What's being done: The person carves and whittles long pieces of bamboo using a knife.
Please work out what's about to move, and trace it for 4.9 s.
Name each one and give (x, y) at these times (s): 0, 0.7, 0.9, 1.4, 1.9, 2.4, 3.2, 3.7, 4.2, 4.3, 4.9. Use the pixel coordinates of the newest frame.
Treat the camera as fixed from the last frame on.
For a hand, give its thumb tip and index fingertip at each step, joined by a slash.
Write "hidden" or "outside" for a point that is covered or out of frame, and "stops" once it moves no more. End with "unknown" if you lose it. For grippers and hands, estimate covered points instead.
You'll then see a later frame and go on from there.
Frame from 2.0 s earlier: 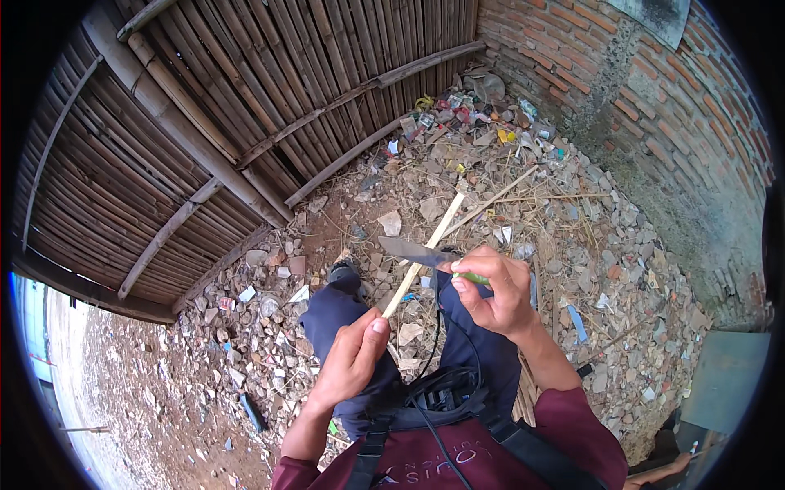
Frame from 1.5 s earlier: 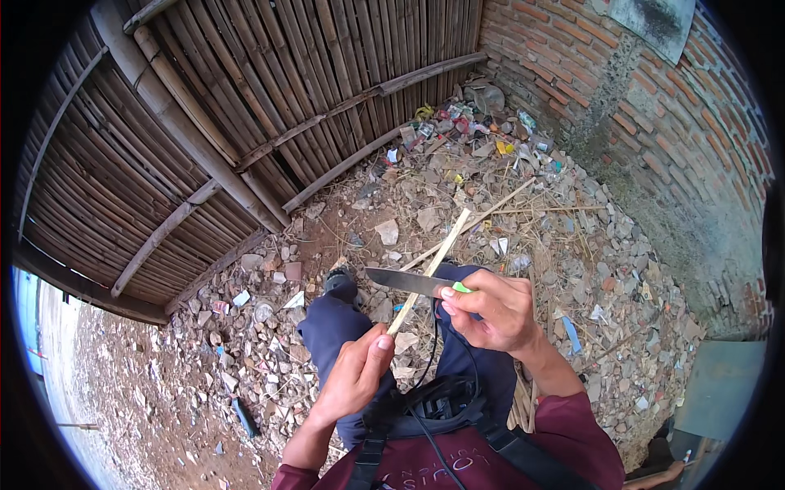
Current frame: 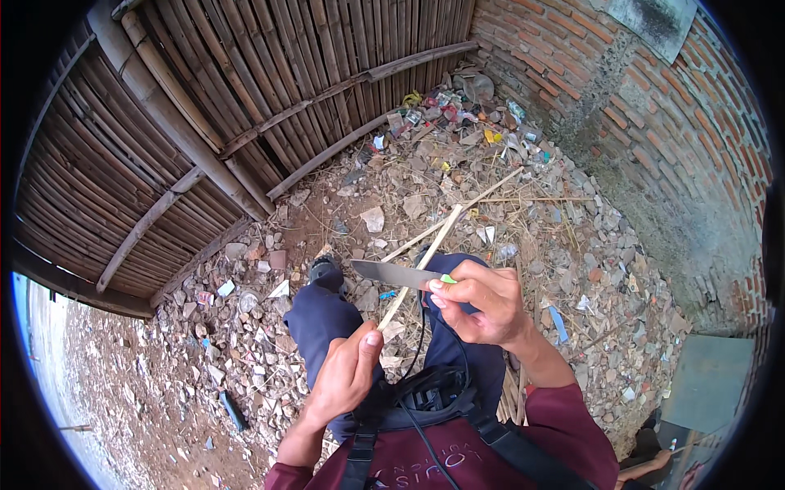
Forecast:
long pale bamboo strip: (381, 327) (372, 345) (337, 306) (308, 204) (275, 175) (312, 104) (364, 70) (387, 67) (473, 77) (465, 70) (394, 83)
knife with green handle: (422, 279) (541, 181) (543, 187) (467, 166) (436, 209) (448, 191) (426, 185) (438, 168) (455, 153) (445, 146) (397, 194)
left hand: (374, 329)/(370, 356) (360, 341)/(357, 367) (335, 308)/(333, 325) (394, 188)/(381, 186) (389, 204)/(387, 192) (349, 173)/(327, 173) (406, 201)/(404, 191) (407, 206)/(399, 202) (417, 209)/(419, 219) (408, 210)/(416, 218) (388, 212)/(378, 201)
right hand: (438, 295)/(438, 291) (532, 183)/(531, 187) (541, 183)/(541, 180) (454, 171)/(465, 146) (435, 211)/(443, 203) (438, 198)/(442, 197) (418, 199)/(406, 204) (425, 173)/(416, 167) (436, 156)/(425, 156) (446, 158)/(432, 153) (407, 206)/(407, 193)

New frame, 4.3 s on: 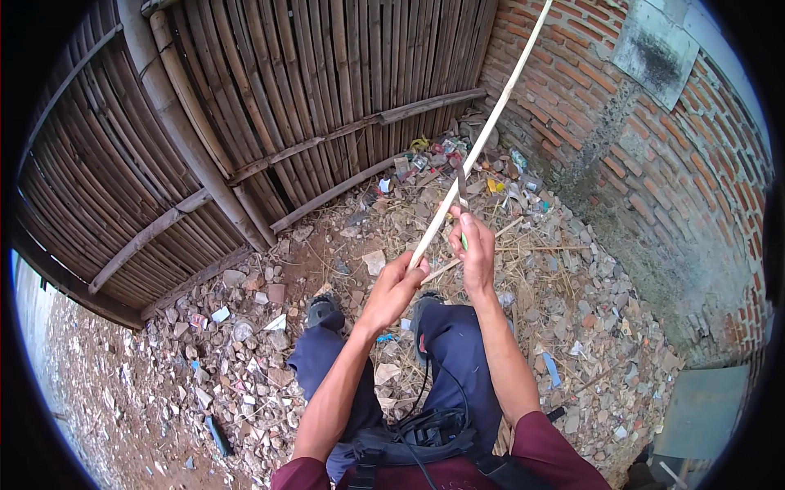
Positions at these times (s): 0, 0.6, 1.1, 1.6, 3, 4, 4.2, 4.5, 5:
long pale bamboo strip: (487, 130) (420, 138) (427, 141) (427, 143) (457, 135) (469, 130) (470, 133) (468, 129) (476, 110)
knife with green handle: (462, 205) (415, 249) (413, 254) (412, 255) stops
left hand: (423, 263)/(428, 271) (404, 265)/(394, 253) (406, 255)/(397, 250) (401, 255)/(399, 252) (400, 258)/(398, 246) (402, 257)/(405, 262) stops
right hand: (463, 216)/(448, 210) (424, 261)/(424, 248) (421, 267)/(421, 257) (421, 269)/(418, 260) stops

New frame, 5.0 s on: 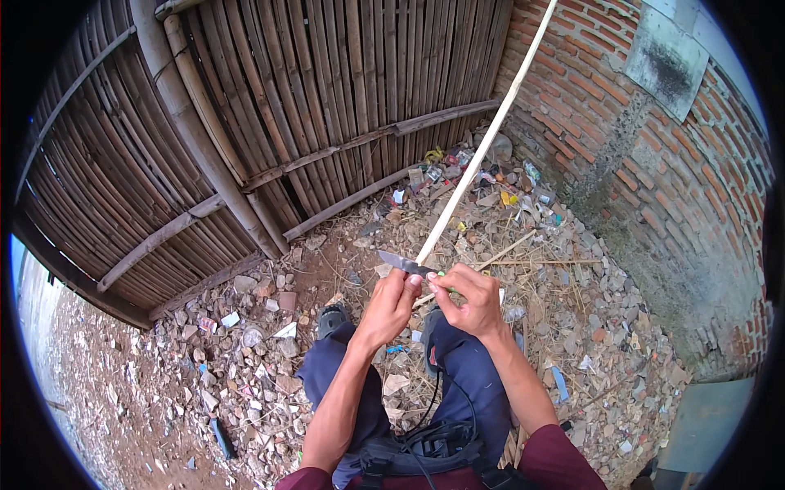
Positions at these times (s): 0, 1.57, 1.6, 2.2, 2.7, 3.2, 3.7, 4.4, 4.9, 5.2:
long pale bamboo strip: (494, 127) (459, 158) (459, 159) (471, 161) (476, 160) (487, 158) (493, 153) (500, 165) (500, 172) (476, 154)
knife with green handle: (423, 271) (428, 267) (429, 267) (423, 271) (424, 268) (427, 266) (427, 260) (427, 257) (472, 225) (527, 223)
left hand: (417, 275)/(417, 280) (418, 277)/(411, 275) (418, 276)/(412, 275) (416, 274)/(414, 272) (416, 269)/(415, 271) (417, 268)/(418, 274) (420, 263)/(418, 272) (422, 261)/(409, 278) (412, 270)/(400, 284) (401, 266)/(391, 286)
right hand: (437, 286)/(434, 281) (440, 277)/(438, 272) (438, 278)/(436, 274) (434, 285)/(433, 280) (436, 282)/(433, 277) (436, 280)/(433, 274) (440, 277)/(435, 269) (440, 272)/(437, 266) (484, 240)/(485, 234) (528, 235)/(528, 232)

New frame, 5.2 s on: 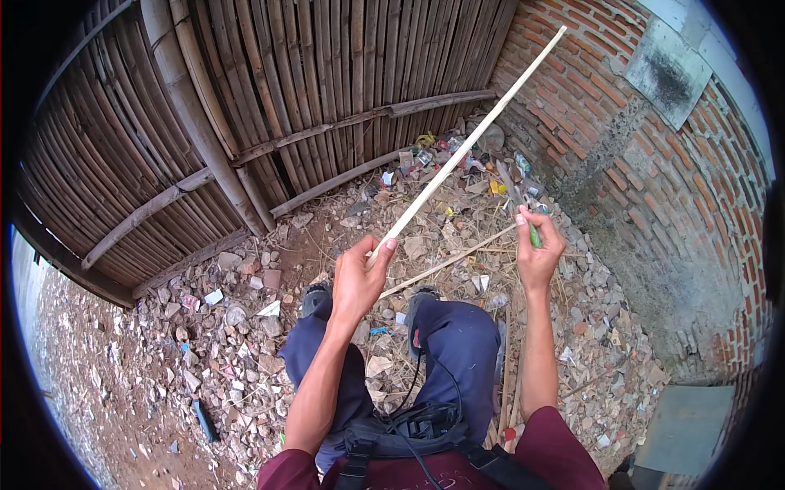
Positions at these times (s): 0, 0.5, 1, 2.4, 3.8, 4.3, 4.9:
long pale bamboo strip: (475, 136) (494, 138) (499, 135) (506, 126) (515, 142) (524, 144) (456, 148)
knife with green handle: (520, 207) (439, 242) (436, 244) (439, 246) (438, 251) (444, 250) (557, 229)
left hand: (393, 243)/(381, 262) (426, 269)/(418, 274) (417, 265)/(412, 274) (427, 257)/(433, 264) (425, 269)/(416, 281) (422, 271)/(411, 285) (375, 312)/(372, 334)
right hand: (520, 219)/(521, 216) (447, 256)/(444, 252) (442, 258)/(441, 252) (449, 260)/(447, 256) (450, 267)/(446, 261) (455, 268)/(452, 259) (557, 236)/(556, 232)

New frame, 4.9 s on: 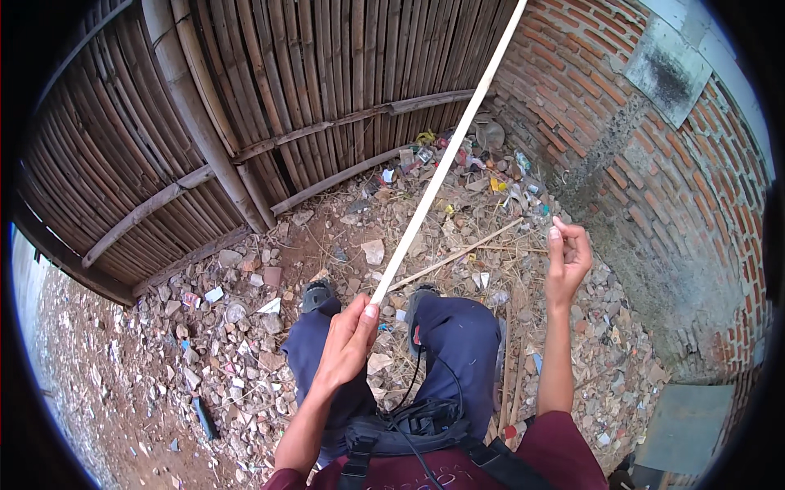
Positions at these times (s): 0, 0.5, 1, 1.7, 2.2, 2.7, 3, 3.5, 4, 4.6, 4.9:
long pale bamboo strip: (455, 143) (469, 116) (476, 124) (484, 137) (436, 125) (467, 135) (456, 143) (438, 143) (438, 141) (453, 138) (456, 140)
knife with green handle: (556, 224) (478, 195) (467, 207) (473, 209) (446, 225) (421, 243) (422, 246) (407, 263) stops
left hand: (375, 307)/(372, 328) (403, 281)/(401, 310) (408, 270)/(416, 300) (421, 267)/(432, 275) (394, 253)/(400, 265) (405, 263)/(400, 271) (407, 277)/(398, 261) (411, 275)/(398, 258) (403, 266)/(400, 260) (402, 263)/(401, 280) (403, 263)/(398, 291)
right hand: (557, 231)/(555, 227) (471, 207)/(473, 197) (445, 222)/(453, 210) (474, 216)/(465, 208) (455, 235)/(459, 224) (428, 258)/(431, 251) (426, 261)/(427, 252) (417, 279)/(414, 268) stops

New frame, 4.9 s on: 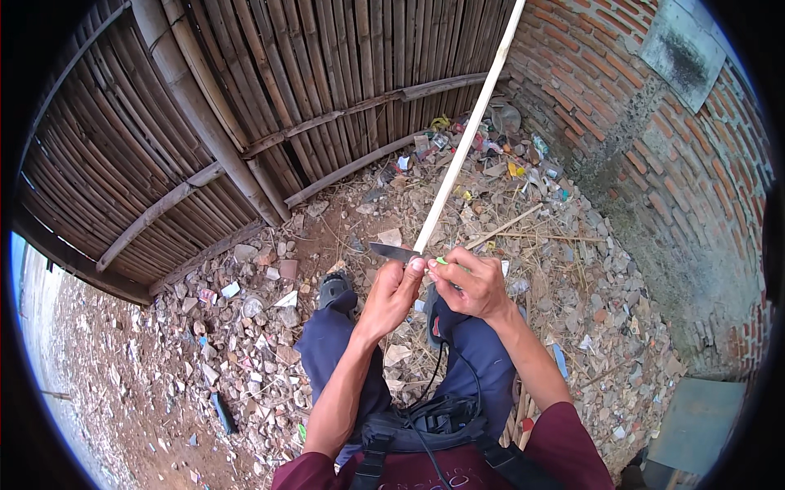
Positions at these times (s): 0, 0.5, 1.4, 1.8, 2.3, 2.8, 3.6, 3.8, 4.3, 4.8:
long pale bamboo strip: (472, 126) (489, 120) (491, 112) (498, 111) (501, 122) (506, 116) (491, 112) (493, 117) (496, 117) (509, 108)
knife with green handle: (423, 258) (425, 255) (428, 253) (428, 248) (429, 248) (430, 244) (557, 171) (494, 217) (439, 248) (448, 244)
left hand: (420, 259)/(415, 287) (425, 256)/(416, 283) (421, 258)/(417, 281) (421, 256)/(424, 271) (423, 254)/(418, 272) (424, 251)/(411, 277) (419, 257)/(405, 287) (429, 261)/(420, 279) stops
right hand: (437, 273)/(433, 267) (438, 271)/(434, 264) (439, 269)/(434, 261) (439, 265)/(436, 258) (440, 264)/(437, 255) (441, 260)/(438, 255) (555, 183)/(557, 181) (503, 228)/(506, 224) (453, 262)/(451, 257) (458, 260)/(454, 254)

